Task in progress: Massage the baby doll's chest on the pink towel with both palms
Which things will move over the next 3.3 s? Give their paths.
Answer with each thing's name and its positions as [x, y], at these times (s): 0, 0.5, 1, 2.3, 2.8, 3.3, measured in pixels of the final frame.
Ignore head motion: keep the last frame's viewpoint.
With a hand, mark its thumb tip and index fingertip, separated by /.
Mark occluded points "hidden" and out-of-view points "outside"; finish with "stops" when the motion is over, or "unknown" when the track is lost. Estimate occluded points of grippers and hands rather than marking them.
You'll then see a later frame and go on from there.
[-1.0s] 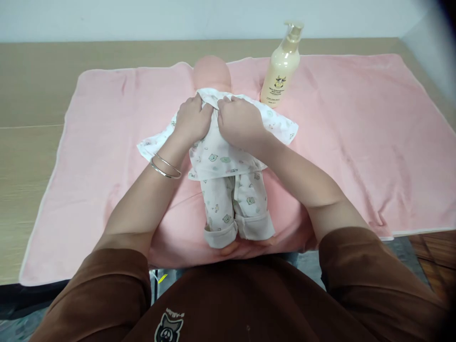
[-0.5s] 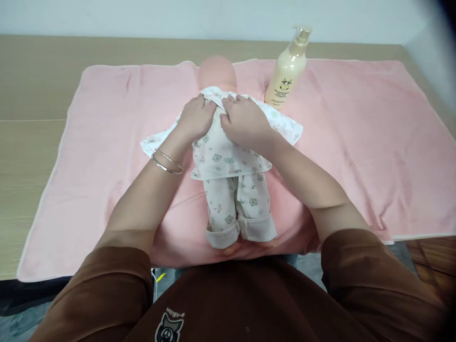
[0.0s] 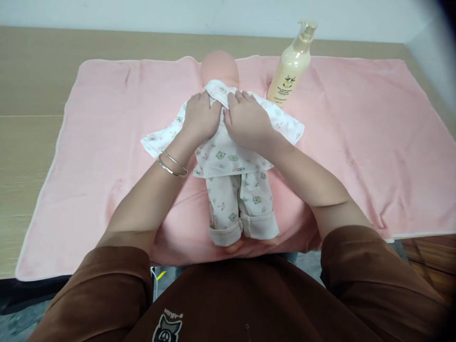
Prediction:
left hand: [220, 101]/[221, 103] [221, 107]/[224, 104] [223, 102]/[225, 104] [201, 95]/[207, 82] [231, 81]/[237, 67] outside
right hand: [227, 108]/[231, 97] [230, 107]/[232, 95] [233, 100]/[228, 96] [216, 109]/[208, 85] [251, 76]/[243, 35] [284, 60]/[295, 13]

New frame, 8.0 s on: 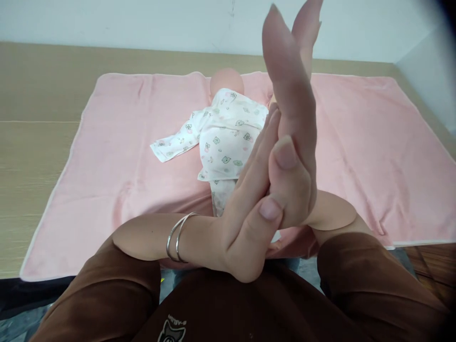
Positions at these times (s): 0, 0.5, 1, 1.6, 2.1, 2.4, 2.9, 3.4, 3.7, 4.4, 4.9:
right hand: [233, 179]/[221, 59] [225, 146]/[200, 82] [226, 117]/[215, 101] [223, 129]/[217, 110] [224, 125]/[222, 107] [226, 109]/[236, 97] [231, 113]/[235, 99] [232, 117]/[232, 112] [237, 110]/[238, 105] [234, 116]/[235, 111] [236, 110]/[237, 104]

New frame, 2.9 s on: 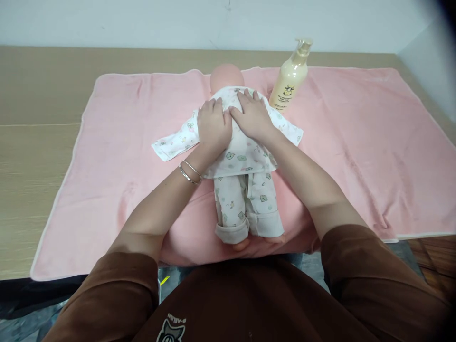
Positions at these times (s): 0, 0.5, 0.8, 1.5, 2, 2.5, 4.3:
left hand: [230, 109]/[227, 102] [223, 107]/[224, 105] [230, 116]/[229, 103] [229, 111]/[230, 103] [229, 112]/[227, 100] [224, 107]/[225, 100] [237, 120]/[236, 106]
right hand: [231, 110]/[235, 95] [232, 114]/[232, 109] [236, 106]/[238, 102] [234, 113]/[234, 108] [236, 107]/[236, 101] [239, 120]/[237, 117] [243, 105]/[234, 93]

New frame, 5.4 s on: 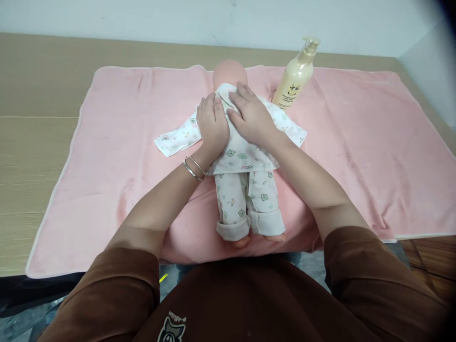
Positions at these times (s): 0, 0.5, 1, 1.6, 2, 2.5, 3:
right hand: [225, 107]/[224, 91] [230, 100]/[226, 86] [235, 121]/[224, 104] [290, 58]/[291, 30] [297, 54]/[291, 50] [295, 66]/[295, 37] [286, 79]/[281, 57]

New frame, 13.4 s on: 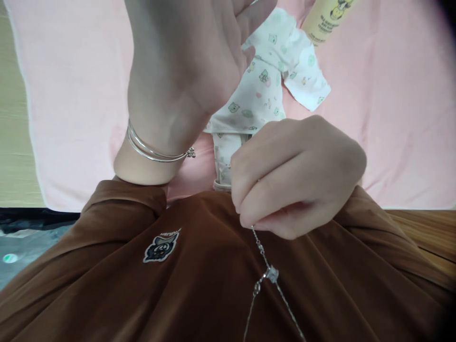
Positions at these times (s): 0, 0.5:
left hand: [153, 116]/[176, 110] [176, 40]/[229, 1]

